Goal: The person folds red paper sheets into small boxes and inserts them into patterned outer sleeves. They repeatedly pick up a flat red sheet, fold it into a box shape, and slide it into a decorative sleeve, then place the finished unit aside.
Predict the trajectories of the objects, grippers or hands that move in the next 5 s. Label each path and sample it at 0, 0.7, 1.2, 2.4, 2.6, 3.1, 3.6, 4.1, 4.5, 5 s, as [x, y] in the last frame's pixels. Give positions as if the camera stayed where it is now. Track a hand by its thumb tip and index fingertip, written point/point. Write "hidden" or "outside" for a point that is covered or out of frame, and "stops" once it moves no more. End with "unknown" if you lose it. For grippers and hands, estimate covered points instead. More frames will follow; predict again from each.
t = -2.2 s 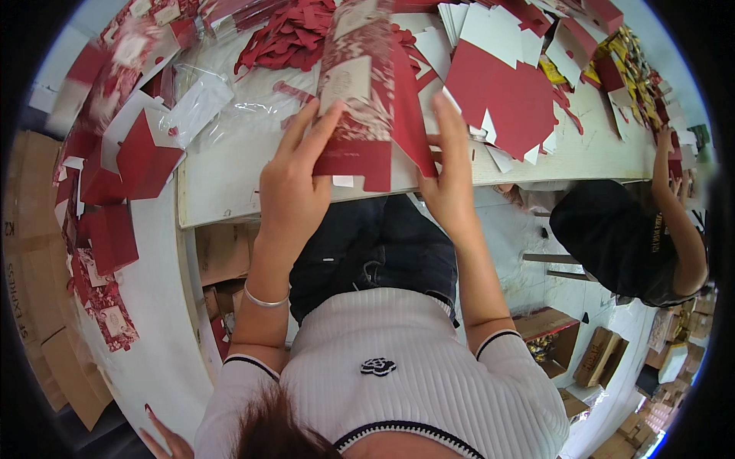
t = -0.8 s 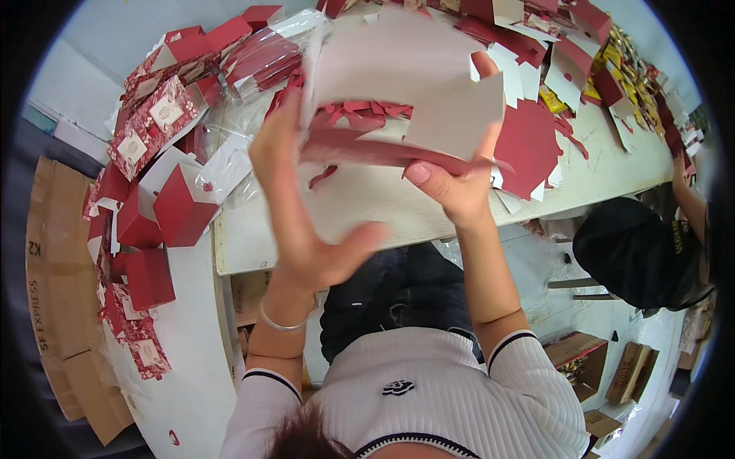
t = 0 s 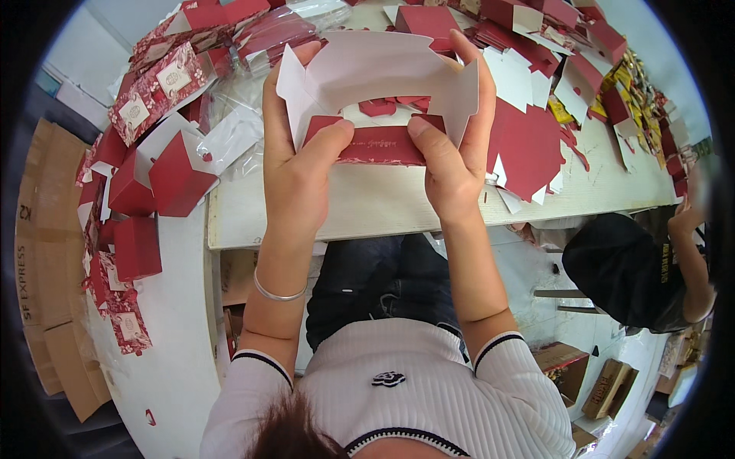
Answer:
red floral paper box: [377, 101] [372, 138] [374, 136] [330, 168] [282, 182] [324, 183] [363, 174] [363, 162] stops
red paper handle strip: hidden hidden hidden hidden hidden hidden [440, 79] [433, 141] [408, 208] [377, 187]
left hand: [349, 111]/[313, 50] [335, 139]/[321, 96] [346, 140]/[339, 117] [277, 223]/[208, 147] [178, 183]/[198, 149] [294, 207]/[301, 189] [354, 179]/[367, 175] [342, 207]/[398, 240] [358, 164]/[418, 179] [328, 166]/[382, 157]
right hand: [423, 127]/[456, 41] [426, 124]/[414, 85] [402, 131]/[397, 97] [342, 224]/[365, 122] [338, 202]/[322, 147] [409, 102]/[409, 79] [440, 49]/[436, 44] [450, 100]/[437, 86] [422, 244]/[407, 225] [411, 244]/[406, 227]

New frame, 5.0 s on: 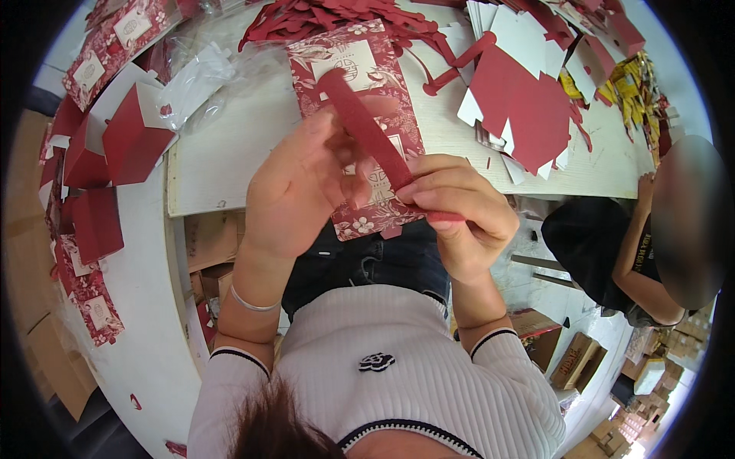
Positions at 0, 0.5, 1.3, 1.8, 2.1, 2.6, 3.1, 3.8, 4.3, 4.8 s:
red floral paper box: [358, 120] [358, 120] [358, 120] [358, 120] [358, 120] [358, 120] [350, 120] [359, 137] [369, 142] [364, 143]
red paper handle strip: [377, 143] [391, 159] [395, 160] [384, 164] [388, 161] [427, 140] [375, 122] [387, 142] [385, 126] [392, 111]
left hand: [311, 113]/[383, 105] [385, 160]/[400, 128] [395, 171]/[400, 149] [385, 178]/[381, 143] [381, 173]/[381, 146] [296, 159]/[307, 166] [362, 159]/[357, 135] [363, 183]/[364, 153] [323, 153]/[352, 132] [346, 144]/[356, 138]
right hand: [418, 222]/[412, 198] [402, 160]/[417, 121] [394, 166]/[422, 121] [393, 179]/[401, 161] [389, 176]/[403, 142] [424, 153]/[422, 143] [394, 131]/[391, 116] [400, 150]/[393, 136] [400, 135]/[392, 125] [392, 122]/[382, 91]

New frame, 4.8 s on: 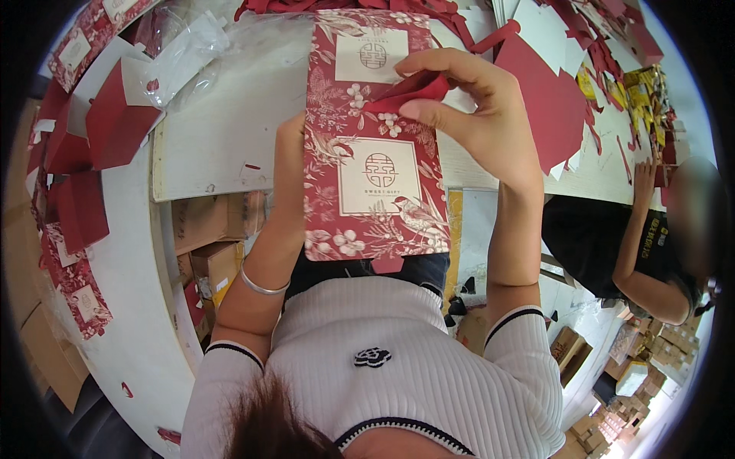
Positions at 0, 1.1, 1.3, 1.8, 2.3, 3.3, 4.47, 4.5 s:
red floral paper box: [374, 129] [311, 156] [373, 139] [637, 78] [655, 89] stops
red floral paper box: [546, 94] [546, 94] [546, 94] [546, 94] [526, 95] [467, 76] [630, 43] [624, 59]
red paper handle strip: [408, 94] [397, 29] [417, 0] hidden hidden hidden hidden hidden
left hand: [352, 127]/[363, 121] [287, 72]/[320, 23] [299, 35]/[304, 12] outside [440, 164]/[455, 149] [410, 74]/[403, 40] outside outside
right hand: [406, 106]/[398, 71] [415, 1]/outside outside [630, 91]/[614, 70] [526, 53]/[537, 59] unknown

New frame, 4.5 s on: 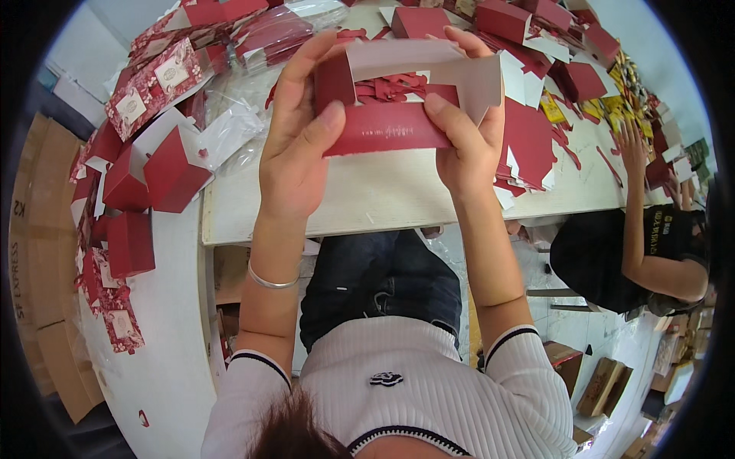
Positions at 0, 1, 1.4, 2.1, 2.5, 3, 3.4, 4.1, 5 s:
red floral paper box: [396, 101] [373, 124] [374, 127] [357, 143] [336, 113] [345, 172] [323, 170] [351, 161] [351, 161]
red paper handle strip: hidden hidden hidden hidden hidden hidden hidden [381, 153] [366, 195]
left hand: [332, 106]/[318, 33] [354, 134]/[345, 108] [306, 120]/[324, 81] [362, 213]/[291, 122] [244, 149]/[305, 150] [338, 186]/[345, 168] [318, 189]/[324, 174] [320, 186]/[357, 208] [356, 198]/[364, 174]
right hand: [436, 105]/[455, 32] [396, 122]/[397, 87] [414, 130]/[410, 106] [416, 113]/[415, 81] [382, 125]/[392, 85] [368, 194]/[352, 168] [360, 196]/[349, 153] [424, 188]/[429, 169] [370, 203]/[377, 200]

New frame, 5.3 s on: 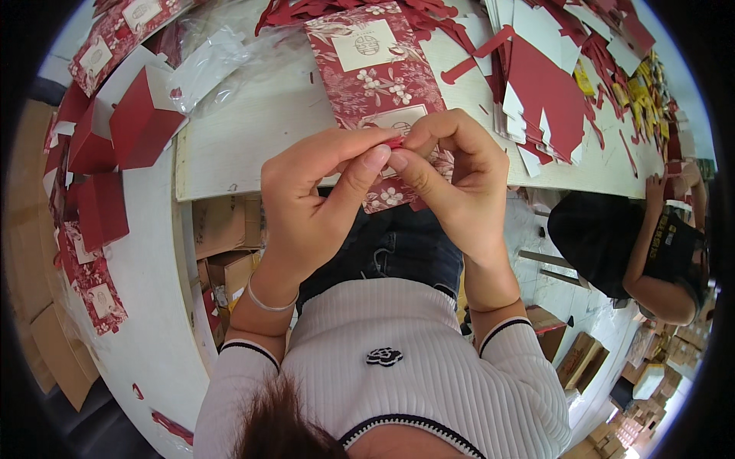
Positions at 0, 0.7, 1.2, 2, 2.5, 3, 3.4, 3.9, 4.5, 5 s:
red floral paper box: [379, 90] [379, 90] [379, 90] [372, 98] [377, 108] [369, 113] [375, 112] [381, 111] [383, 113] [390, 114]
red paper handle strip: [393, 143] [397, 155] [427, 76] [401, 71] [402, 74] [396, 77] [397, 72] [398, 67] [386, 74] [378, 67]
left hand: [379, 154]/[384, 133] [382, 160]/[395, 135] [346, 141]/[350, 143] [351, 120]/[378, 93] [366, 105]/[376, 101] [355, 105]/[373, 105] [354, 107]/[364, 103] [368, 106]/[367, 106] [359, 107]/[373, 106] [364, 113]/[376, 109]
right hand: [391, 158]/[406, 150] [402, 158]/[409, 144] [437, 88]/[430, 77] [399, 73]/[389, 67] [390, 82]/[382, 78] [382, 87]/[378, 85] [384, 86]/[382, 83] [382, 88]/[375, 84] [374, 67]/[352, 50] [375, 50]/[361, 38]

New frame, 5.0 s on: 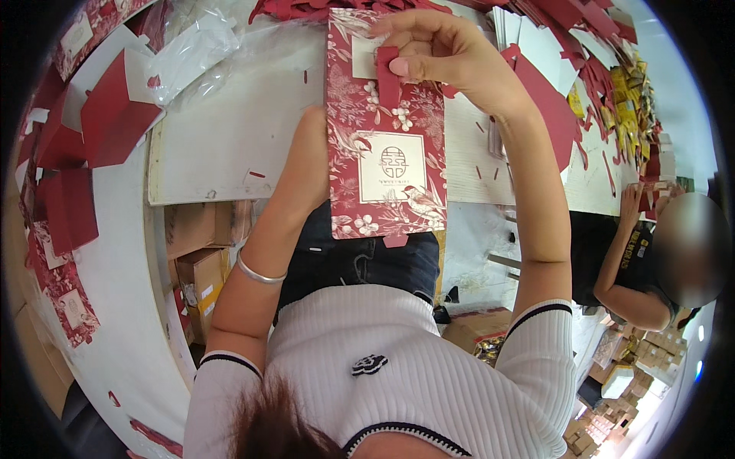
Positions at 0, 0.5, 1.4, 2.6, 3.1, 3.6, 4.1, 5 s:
red floral paper box: [386, 124] [356, 115] [631, 113] hidden hidden hidden hidden hidden
red floral paper box: [546, 103] [546, 103] [546, 103] [487, 65] [463, 120] [522, 26] [478, 152] [419, 141]
red paper handle strip: [388, 76] outside hidden hidden hidden hidden hidden hidden
left hand: [364, 123]/[376, 119] [354, 69]/[367, 30] [445, 146]/[452, 130] [452, 52]/[449, 24] [277, 94]/outside [461, 144]/outside [407, 162]/outside [341, 96]/[342, 47]
right hand: [388, 57]/[374, 42] outside [589, 89]/[586, 91] outside [475, 165]/[537, 72] [537, 207]/outside [503, 148]/[572, 70] [472, 140]/[504, 87]

